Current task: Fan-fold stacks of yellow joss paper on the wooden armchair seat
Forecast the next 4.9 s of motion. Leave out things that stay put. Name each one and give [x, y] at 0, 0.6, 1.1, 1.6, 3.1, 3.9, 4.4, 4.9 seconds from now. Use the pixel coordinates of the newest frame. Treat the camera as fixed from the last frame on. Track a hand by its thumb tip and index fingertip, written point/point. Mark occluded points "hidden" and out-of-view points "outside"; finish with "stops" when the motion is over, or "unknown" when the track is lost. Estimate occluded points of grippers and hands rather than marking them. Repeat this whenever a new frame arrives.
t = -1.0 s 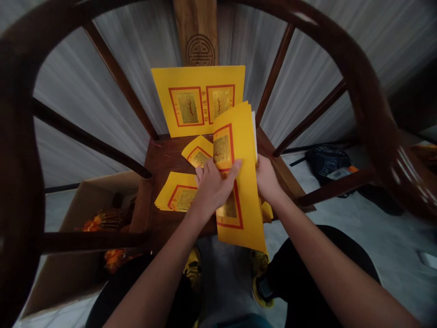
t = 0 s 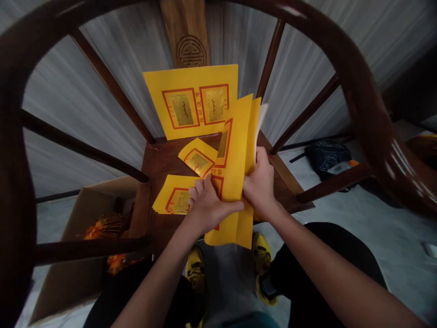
stack of yellow joss paper: [234, 173] [235, 199] [224, 191] [222, 193] [247, 175] [255, 153] [220, 180] [221, 176]
left hand: [244, 203]/[220, 177] [210, 175]/[211, 176] [203, 175]/[202, 177] [209, 188]/[194, 180] [182, 172]/[181, 180] [226, 162]/[234, 173] [219, 165]/[219, 164] [196, 155]/[211, 158]
right hand: [232, 168]/[244, 159] [241, 161]/[239, 163] [238, 166]/[242, 167] [228, 180]/[238, 175] [250, 163]/[248, 169] [258, 138]/[251, 136] [228, 162]/[223, 157] [234, 158]/[233, 159]

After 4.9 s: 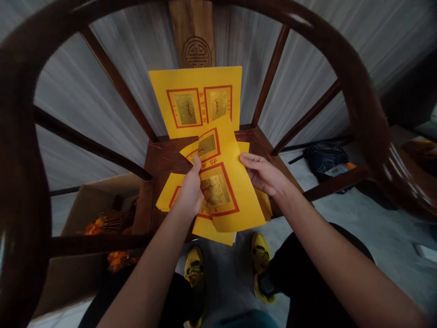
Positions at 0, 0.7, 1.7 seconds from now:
left hand: [201, 154]/[215, 158] [203, 158]/[219, 158] [211, 155]/[214, 157]
right hand: [239, 158]/[237, 159] [236, 158]/[223, 163] [240, 152]/[238, 149]

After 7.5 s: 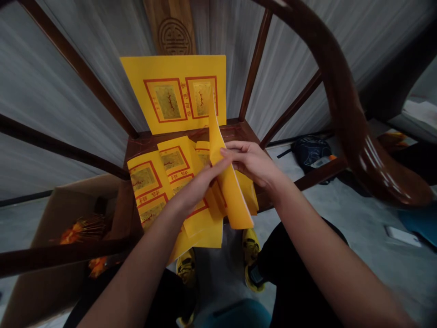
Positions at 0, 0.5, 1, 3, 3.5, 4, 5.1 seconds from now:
stack of yellow joss paper: [225, 169] [216, 165] [211, 147] [216, 153] [239, 127] [249, 113] [214, 139]
left hand: [229, 154]/[238, 155] [236, 169]/[237, 160] [201, 150]/[206, 149] [189, 157]/[185, 162] unknown
right hand: [220, 150]/[221, 151] [218, 150]/[215, 157] [224, 145]/[225, 147] [228, 142]/[228, 138] [245, 124]/[245, 123] [251, 115]/[255, 114] [235, 111]/[236, 123]

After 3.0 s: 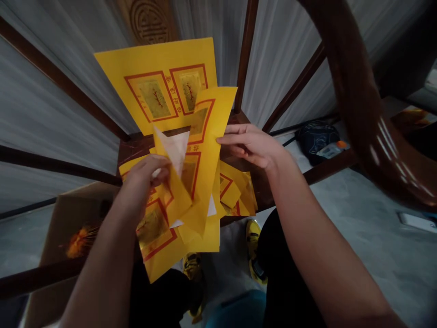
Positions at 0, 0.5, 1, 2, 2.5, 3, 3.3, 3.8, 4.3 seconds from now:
stack of yellow joss paper: [203, 155] [227, 124] [233, 107] [199, 139] [195, 185] [193, 188] [198, 186] [240, 154] [203, 189]
folded yellow joss paper sheet: [150, 223] [150, 223] [150, 223] [150, 223] [150, 223] [150, 223] [150, 223] [156, 208] [132, 209]
right hand: [216, 141]/[217, 136] [232, 120]/[234, 118] [234, 110]/[241, 108] [220, 105]/[224, 119] [219, 127]/[211, 150] [195, 181]/[205, 164] [195, 167]/[209, 154] [234, 136]/[231, 134] [207, 171]/[211, 162]

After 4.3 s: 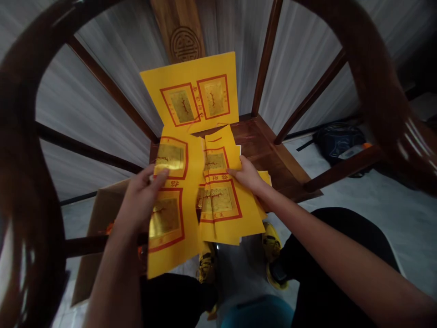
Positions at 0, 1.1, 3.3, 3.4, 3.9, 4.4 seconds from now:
stack of yellow joss paper: [224, 187] [222, 170] [248, 111] [246, 126] [244, 191] [236, 189]
left hand: [171, 169]/[171, 170] [229, 160]/[225, 156] unknown
right hand: [228, 170]/[231, 162] [234, 158]/[236, 150] [252, 126]/[254, 112] [253, 134]/[249, 117] [244, 176]/[226, 160] [234, 172]/[221, 165]

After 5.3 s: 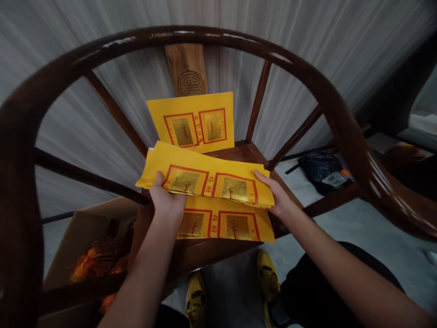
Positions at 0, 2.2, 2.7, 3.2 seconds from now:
stack of yellow joss paper: [208, 180] [224, 198] stops
left hand: [161, 170]/[164, 160] [245, 317]/[245, 313] [240, 294]/[242, 297] [201, 264]/[215, 260]

